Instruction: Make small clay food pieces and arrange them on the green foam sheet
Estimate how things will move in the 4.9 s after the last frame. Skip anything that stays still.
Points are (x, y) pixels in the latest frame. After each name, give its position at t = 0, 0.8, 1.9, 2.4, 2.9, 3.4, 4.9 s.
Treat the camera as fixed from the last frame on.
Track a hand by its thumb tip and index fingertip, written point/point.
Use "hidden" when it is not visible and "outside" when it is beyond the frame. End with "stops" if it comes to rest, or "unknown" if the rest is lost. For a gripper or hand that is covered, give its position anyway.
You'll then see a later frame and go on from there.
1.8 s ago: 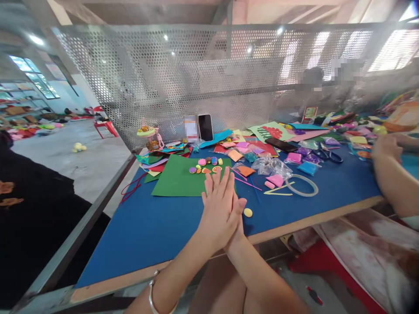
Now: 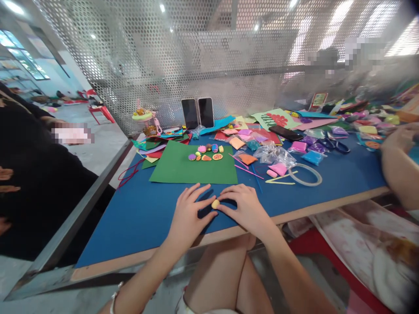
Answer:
yellow clay piece: (215, 204) (215, 207) (224, 198) (227, 202) (229, 199) (226, 200) (226, 202)
left hand: (213, 210)/(217, 199) (209, 219)/(212, 200) (220, 216)/(221, 197) (225, 208)/(225, 199) (228, 201)/(229, 199) (222, 203)/(225, 198) (220, 209)/(224, 193)
right hand: (217, 206)/(217, 201) (215, 208)/(214, 205) (227, 204)/(221, 199) (243, 213)/(229, 196) (243, 216)/(232, 192) (236, 217)/(228, 193) (238, 212)/(229, 192)

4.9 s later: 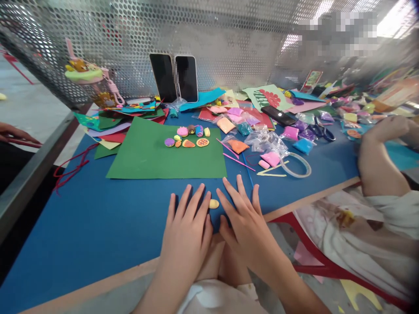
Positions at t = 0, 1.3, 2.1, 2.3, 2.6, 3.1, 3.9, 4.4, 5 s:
yellow clay piece: (213, 204) (223, 210) (219, 189) (216, 192) (216, 187) (216, 194) (211, 197) (217, 206) (214, 223)
left hand: (206, 215)/(211, 193) (217, 213)/(226, 196) (216, 199)/(212, 174) (216, 194)/(216, 180) (217, 193)/(217, 177) (218, 200)/(215, 177) (213, 207)/(211, 179) (215, 212)/(219, 187) (223, 223)/(229, 216)
right hand: (227, 215)/(216, 192) (222, 216)/(215, 201) (227, 197)/(219, 182) (222, 196)/(219, 177) (218, 195)/(217, 185) (220, 191)/(215, 189) (219, 210)/(211, 186) (221, 209)/(207, 196) (207, 227)/(199, 230)

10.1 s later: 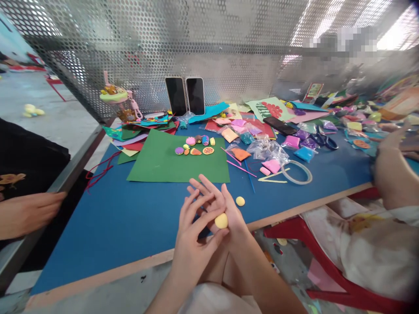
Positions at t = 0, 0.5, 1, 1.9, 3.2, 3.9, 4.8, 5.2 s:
yellow clay piece: (221, 221) (208, 218) (210, 224) (207, 210) (210, 207) (210, 209) (210, 201) (209, 207)
left hand: (221, 225)/(224, 210) (211, 220)/(210, 205) (212, 222)/(217, 215) (208, 217)/(208, 195) (207, 217)/(204, 200) (208, 216)/(208, 196) (209, 213)/(206, 190) (208, 213)/(207, 191)
right hand: (223, 181)/(200, 176) (206, 215)/(199, 222) (203, 230)/(197, 230) (205, 213)/(196, 217) (215, 198)/(197, 212) (212, 204)/(197, 208) (212, 198)/(197, 203) (218, 197)/(203, 199)

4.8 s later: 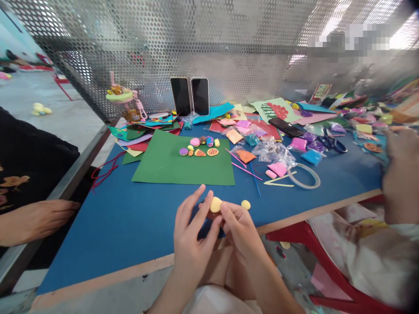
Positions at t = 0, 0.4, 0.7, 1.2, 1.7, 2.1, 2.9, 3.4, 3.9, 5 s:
yellow clay piece: (216, 205) (215, 210) (218, 213) (222, 207) (220, 209) (217, 209) (219, 207) (221, 208) (223, 209) (216, 229)
left hand: (215, 217)/(213, 193) (214, 217)/(214, 195) (219, 220)/(220, 203) (218, 222)/(217, 199) (219, 218)/(219, 199) (216, 217)/(215, 198) (216, 211)/(218, 205) (222, 208)/(223, 202) (221, 217)/(222, 199) (218, 237)/(220, 214)
right hand: (218, 202)/(203, 206) (225, 201)/(209, 202) (221, 209)/(210, 208) (223, 205)/(215, 196) (221, 206)/(212, 197) (231, 210)/(218, 200) (222, 211)/(223, 201) (223, 212)/(226, 200) (227, 208)/(225, 199) (215, 221)/(209, 229)

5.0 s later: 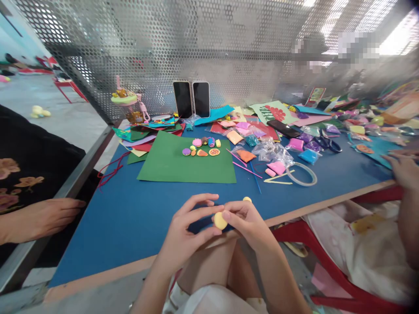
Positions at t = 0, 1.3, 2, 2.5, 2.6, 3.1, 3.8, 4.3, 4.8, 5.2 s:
yellow clay piece: (221, 221) (217, 213) (216, 219) (220, 213) (218, 210) (217, 196) stops
left hand: (222, 228)/(224, 207) (215, 220)/(216, 207) (218, 221)/(221, 210) (223, 217)/(225, 209) (224, 213)/(225, 205) (219, 203)/(221, 185) (214, 210)/(215, 190) (211, 207)/(219, 188) (208, 207)/(216, 184) (203, 200)/(209, 178)
right hand: (220, 213)/(214, 221) (220, 211)/(215, 211) (212, 222)/(212, 230) (220, 217)/(218, 221) (228, 213)/(223, 214) (241, 213)/(233, 211) (224, 209)/(218, 195) (222, 208)/(216, 193) (263, 175)/(258, 168) (268, 171)/(271, 172)

